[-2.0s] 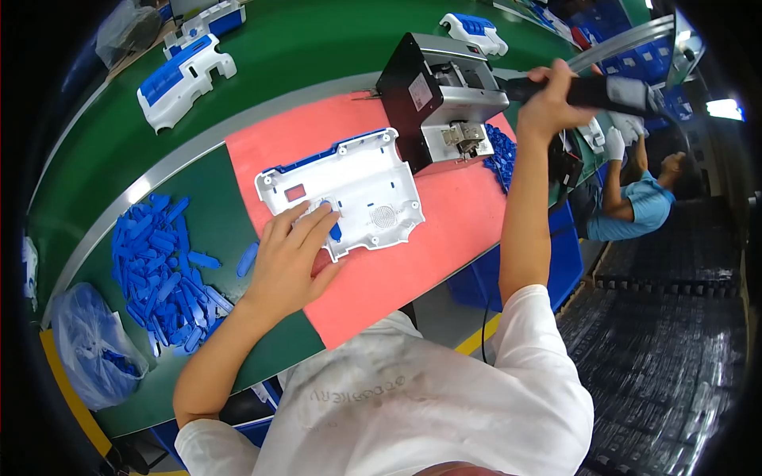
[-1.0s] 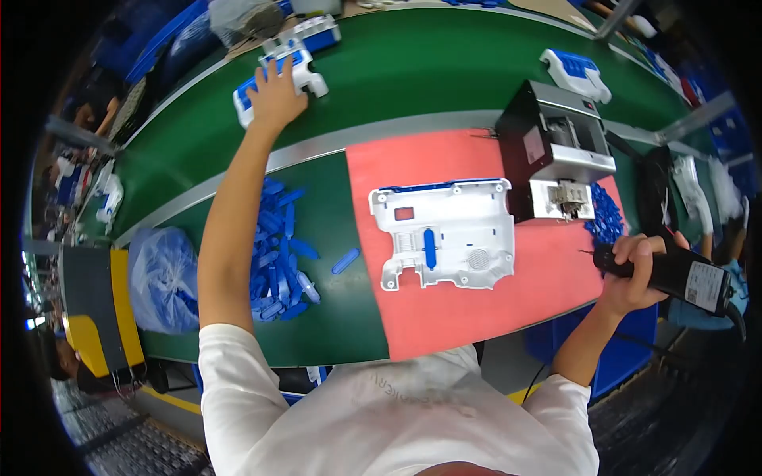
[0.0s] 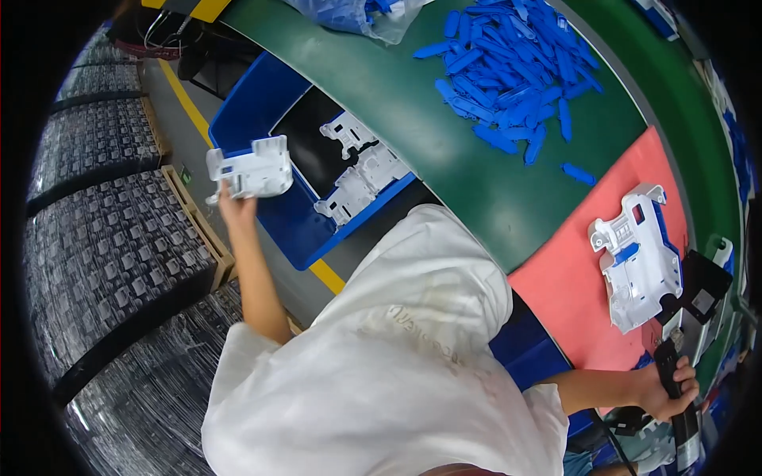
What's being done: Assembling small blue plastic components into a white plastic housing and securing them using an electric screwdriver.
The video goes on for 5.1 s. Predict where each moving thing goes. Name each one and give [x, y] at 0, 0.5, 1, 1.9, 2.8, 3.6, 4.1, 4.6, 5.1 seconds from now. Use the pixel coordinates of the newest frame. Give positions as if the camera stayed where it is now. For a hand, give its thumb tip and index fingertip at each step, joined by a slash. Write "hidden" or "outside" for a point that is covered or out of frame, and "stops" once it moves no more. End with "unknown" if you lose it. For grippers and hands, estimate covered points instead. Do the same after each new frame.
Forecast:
black electric screwdriver: [677, 402] [648, 408] [684, 404] [700, 321] [693, 321] [692, 317] [698, 397] [693, 405] [697, 344]
white housing with blue trim: [638, 258] [638, 258] [638, 258] [637, 237] [636, 239] [630, 235] [614, 237] [611, 233] [623, 236]
white housing with blue trim: [251, 170] [321, 157] [384, 182] stops
left hand: [221, 180]/[228, 167] [289, 171]/[300, 162] [295, 140]/[301, 146] [592, 263]/[630, 248] [593, 266]/[629, 248] [591, 264]/[627, 245] [585, 257]/[625, 248] [584, 254]/[614, 246] [589, 262]/[628, 260]
right hand: [693, 392]/[704, 399] [657, 442]/[653, 438] [689, 378]/[707, 392] [692, 272]/[695, 288] [684, 275]/[712, 291] [662, 261]/[696, 273] [693, 351]/[701, 358] [696, 372]/[706, 389] [683, 295]/[715, 311]

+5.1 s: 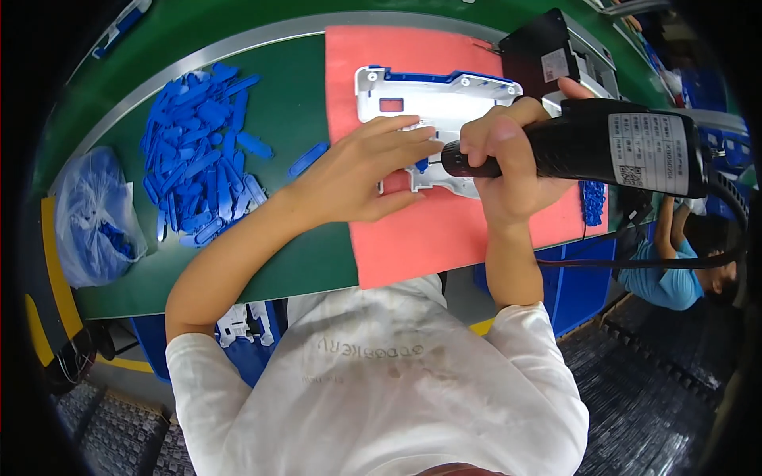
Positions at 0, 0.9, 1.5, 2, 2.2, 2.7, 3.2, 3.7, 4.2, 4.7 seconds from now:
black electric screwdriver: [577, 148] [524, 201] [636, 231] [692, 216] [673, 188] [635, 173] [622, 114] stops
white housing with blue trim: [438, 119] [452, 122] [427, 127] outside outside outside stops
white housing with blue trim: outside outside outside outside outside outside outside [425, 129] [408, 126] [408, 126]
small blue plastic button: hidden hidden hidden hidden hidden hidden hidden [572, 166] [397, 142] [400, 148]
left hand: [411, 195]/[436, 150] [404, 194]/[426, 161] [402, 189]/[414, 158] outside outside outside outside [357, 144]/[353, 127] [305, 147]/[288, 98] [305, 182]/[300, 164]
right hand: [500, 119]/[569, 71] [445, 168]/[497, 133] [554, 185]/[621, 157] [612, 186]/[646, 163] [568, 173]/[614, 140] [586, 190]/[594, 174] [572, 172]/[573, 158] [572, 174]/[574, 167] [415, 151]/[410, 139] [409, 134]/[405, 120]

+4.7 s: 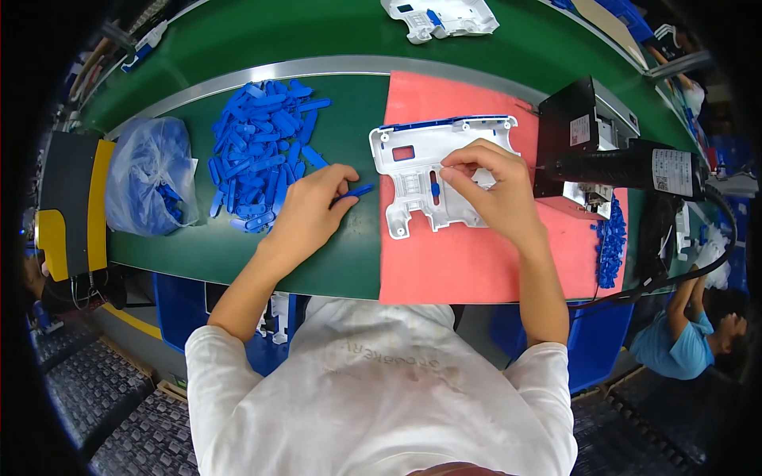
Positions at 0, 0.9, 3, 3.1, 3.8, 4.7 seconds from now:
black electric screwdriver: [629, 169] [629, 169] [581, 163] [574, 159] [556, 148] [683, 272]
white housing with blue trim: [444, 170] [444, 164] [460, 170] stops
long blue plastic strip: [355, 192] [432, 186] [447, 184] stops
left hand: [352, 201]/[351, 185] [417, 243]/[431, 203] [424, 222]/[445, 197] [425, 224]/[445, 199] [424, 222]/[443, 198] [415, 219]/[441, 193]
right hand: [445, 177]/[444, 165] [435, 191]/[427, 169] [515, 128]/[580, 100] [501, 124]/[563, 94] [485, 121]/[539, 90] [691, 240]/[710, 241]

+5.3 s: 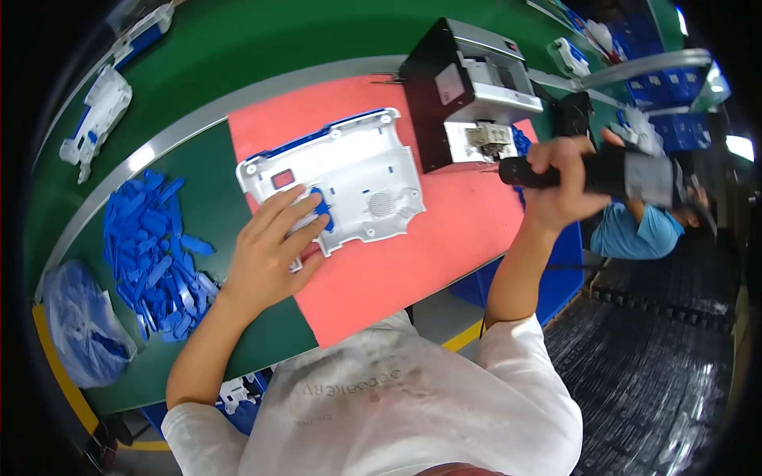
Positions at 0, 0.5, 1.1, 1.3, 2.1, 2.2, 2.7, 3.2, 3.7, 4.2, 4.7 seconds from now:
black electric screwdriver: [598, 174] [454, 193] [431, 200] [427, 206] [625, 209] [625, 196] [595, 173] [422, 189] [403, 190] [393, 214] [468, 192]
left hand: [310, 250]/[319, 221] [321, 251]/[327, 220] [326, 252]/[329, 220] unknown
right hand: [562, 140]/[604, 124] [378, 175]/[444, 115] [355, 179]/[414, 121] [356, 187]/[402, 137] [630, 177]/[662, 172] [624, 163]/[656, 162] [570, 141]/[608, 127] [345, 181]/[385, 105] [333, 179]/[380, 108] [322, 200]/[339, 154] [391, 171]/[466, 110]

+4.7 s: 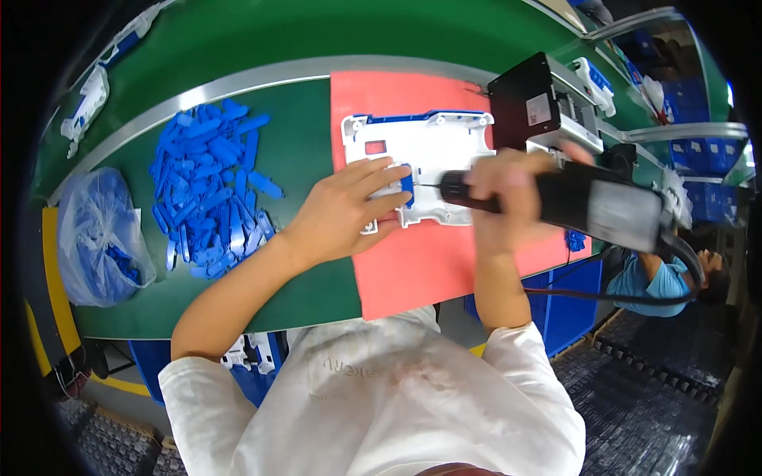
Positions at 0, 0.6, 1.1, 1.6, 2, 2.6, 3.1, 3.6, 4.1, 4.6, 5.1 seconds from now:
black electric screwdriver: [560, 199] [653, 204] [633, 232] [533, 187] [515, 191] [492, 194] [407, 203] [658, 284] [657, 224] [643, 203] [607, 166]
white housing with blue trim: [417, 165] [421, 164] [422, 166] [416, 160] [415, 162] [416, 162] [416, 160] [431, 161] outside [176, 36] [176, 36]
long blue plastic strip: [407, 186] [402, 186] [405, 185] [408, 183] [406, 182] [406, 184] [403, 183] [411, 181] [302, 112] [217, 71] [166, 53]
left hand: [387, 222]/[402, 200] [376, 220]/[399, 197] [378, 226]/[405, 192] [391, 234]/[414, 203] [390, 234]/[410, 204] [391, 235]/[410, 204] [392, 230]/[398, 198] [389, 217]/[391, 196] [343, 21]/[329, 12] [354, 41]/[355, 5] [424, 108]/[427, 78]
right hand: [504, 165]/[569, 135] [629, 164]/[656, 165] [615, 217]/[655, 184] [461, 176]/[516, 131] [455, 181]/[496, 140] [449, 194]/[492, 148] [433, 231]/[486, 201] [647, 278]/[678, 218] [551, 193]/[580, 169] [537, 204]/[560, 185] [519, 213]/[524, 209]

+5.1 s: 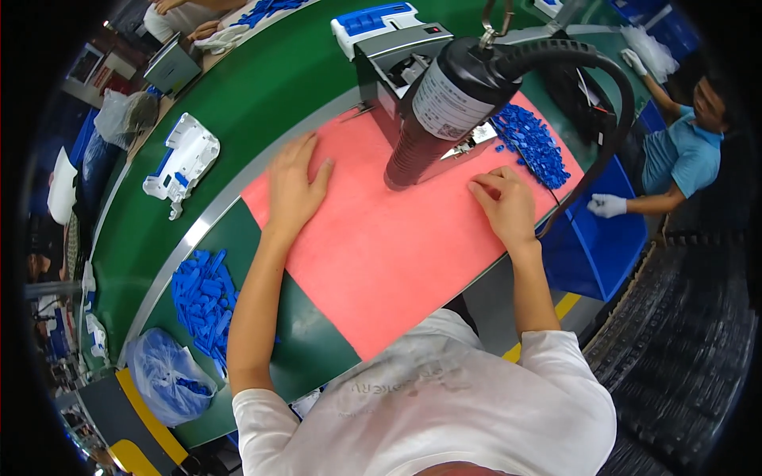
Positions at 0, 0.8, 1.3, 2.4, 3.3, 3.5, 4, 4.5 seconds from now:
white housing with blue trim: [375, 26] [375, 26] [375, 26] [257, 53] [308, 211] stops
long blue plastic strip: hidden [250, 290] [250, 290] [250, 290] [250, 290] [272, 301] [287, 292] [307, 202]
small blue plastic button: hidden hidden hidden hidden hidden [516, 136] [304, 221] hidden
left hand: [328, 163]/[314, 137] [332, 157]/[319, 141] [288, 111]/[267, 93] [233, 40]/[235, 39] [265, 319]/[257, 295] [258, 317]/[256, 297] [275, 310]/[271, 299] [285, 226]/[288, 212]
right hand: [473, 188]/[478, 180] [480, 66]/[477, 51] [513, 111]/[503, 85] [549, 101]/[558, 90] [512, 142]/[518, 140] [511, 139]/[519, 133] [315, 223]/[310, 216] [300, 199]/[285, 196]

